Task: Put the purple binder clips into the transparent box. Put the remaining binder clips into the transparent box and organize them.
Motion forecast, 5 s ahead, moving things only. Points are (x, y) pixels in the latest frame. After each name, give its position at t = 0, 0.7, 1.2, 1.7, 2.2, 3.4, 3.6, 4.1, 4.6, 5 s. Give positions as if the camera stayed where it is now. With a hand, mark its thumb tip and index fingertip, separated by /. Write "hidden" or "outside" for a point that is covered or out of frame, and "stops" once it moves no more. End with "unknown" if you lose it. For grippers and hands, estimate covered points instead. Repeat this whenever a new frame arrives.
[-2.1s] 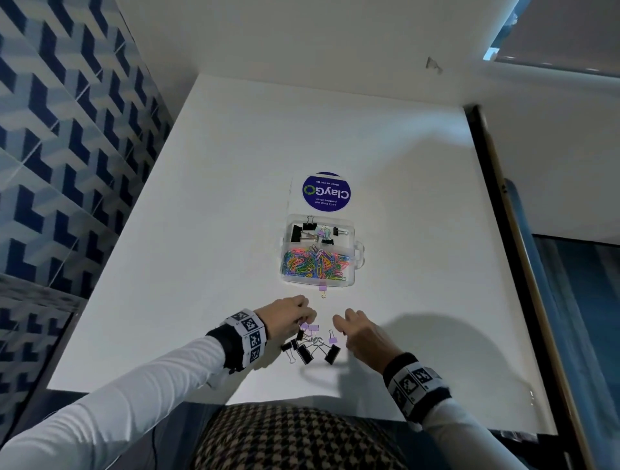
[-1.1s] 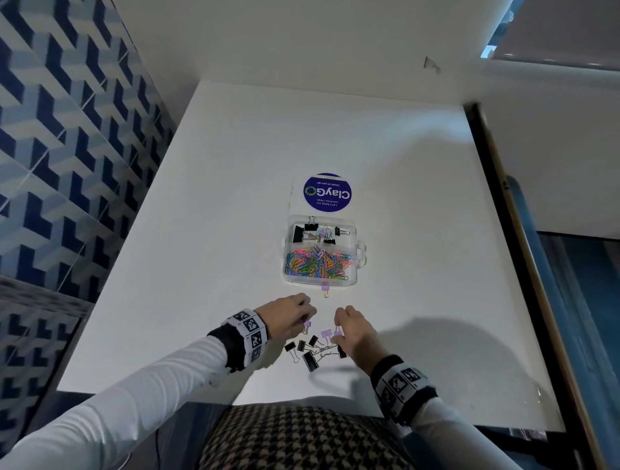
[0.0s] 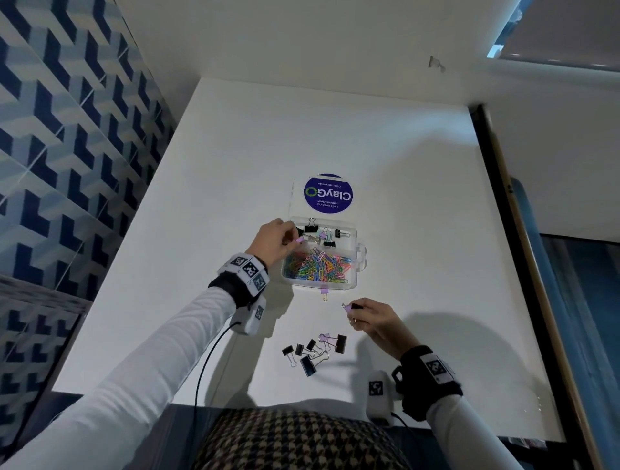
purple binder clip: (348, 308) (340, 225) (347, 247) (347, 247) (347, 247) hidden hidden hidden hidden hidden
purple binder clip: (325, 338) (325, 338) (325, 338) (330, 340) (332, 341) (349, 240) (336, 230) (333, 237) hidden hidden
large black binder clip: (340, 344) (340, 344) (340, 344) hidden hidden (347, 252) (330, 243) (325, 250) stops
left hand: (301, 240)/(294, 240) (279, 284)/(292, 283) (281, 354)/(313, 339) (282, 356)/(293, 347) (279, 344)/(290, 337) (286, 245)/(273, 234) (286, 251)/(280, 245) (282, 254)/(278, 250) (298, 293)/(304, 292) (317, 317)/(312, 324)
right hand: (348, 315)/(347, 313) (343, 224)/(342, 221) (347, 365)/(325, 327) (334, 348)/(328, 333) (332, 347)/(332, 337) (345, 248)/(350, 243) (333, 235)/(332, 227) (304, 390)/(305, 360) (322, 357)/(318, 361) (329, 371)/(330, 370)

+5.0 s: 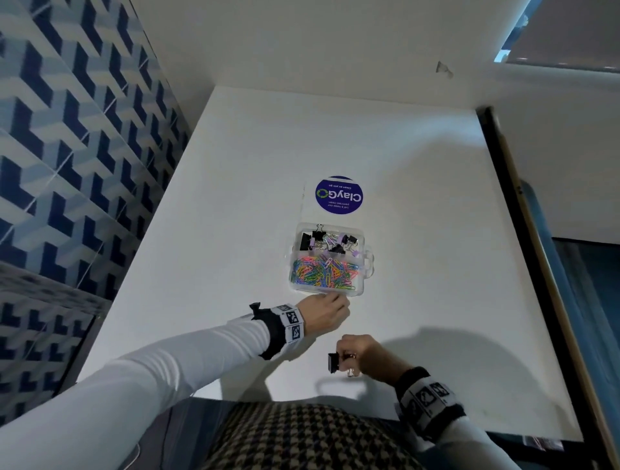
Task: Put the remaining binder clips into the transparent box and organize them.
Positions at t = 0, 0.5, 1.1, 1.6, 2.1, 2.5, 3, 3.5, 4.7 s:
transparent box of clips: (328, 260) (328, 260) (328, 260) (329, 259) (329, 261) (326, 267) (329, 278) (330, 282) (320, 290)
purple binder clip: hidden hidden hidden hidden (318, 226) (309, 243) stops
large black binder clip: (334, 362) (379, 272) (326, 229) stops
left hand: (330, 314)/(325, 321) (296, 351)/(312, 331) (303, 327)/(310, 331) (289, 297)/(289, 304) (309, 238)/(319, 233) (293, 260)/(293, 239) (301, 273)/(296, 250) (301, 273)/(297, 252) (289, 279)/(289, 267)
right hand: (342, 367)/(343, 366) (373, 284)/(380, 286) (332, 260)/(323, 257) (330, 277)/(319, 269) (372, 269)/(357, 270) (341, 286)/(327, 278) (339, 288)/(334, 287) (334, 293)/(321, 292) (359, 285)/(351, 289)

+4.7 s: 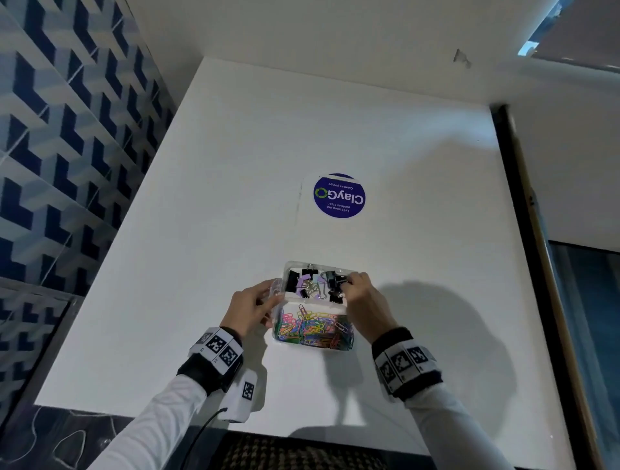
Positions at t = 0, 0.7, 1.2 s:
left hand: (281, 293)/(282, 279) (273, 293)/(271, 299) (282, 289)/(274, 298)
right hand: (359, 304)/(349, 307) (372, 301)/(378, 304) (375, 305)/(372, 316)

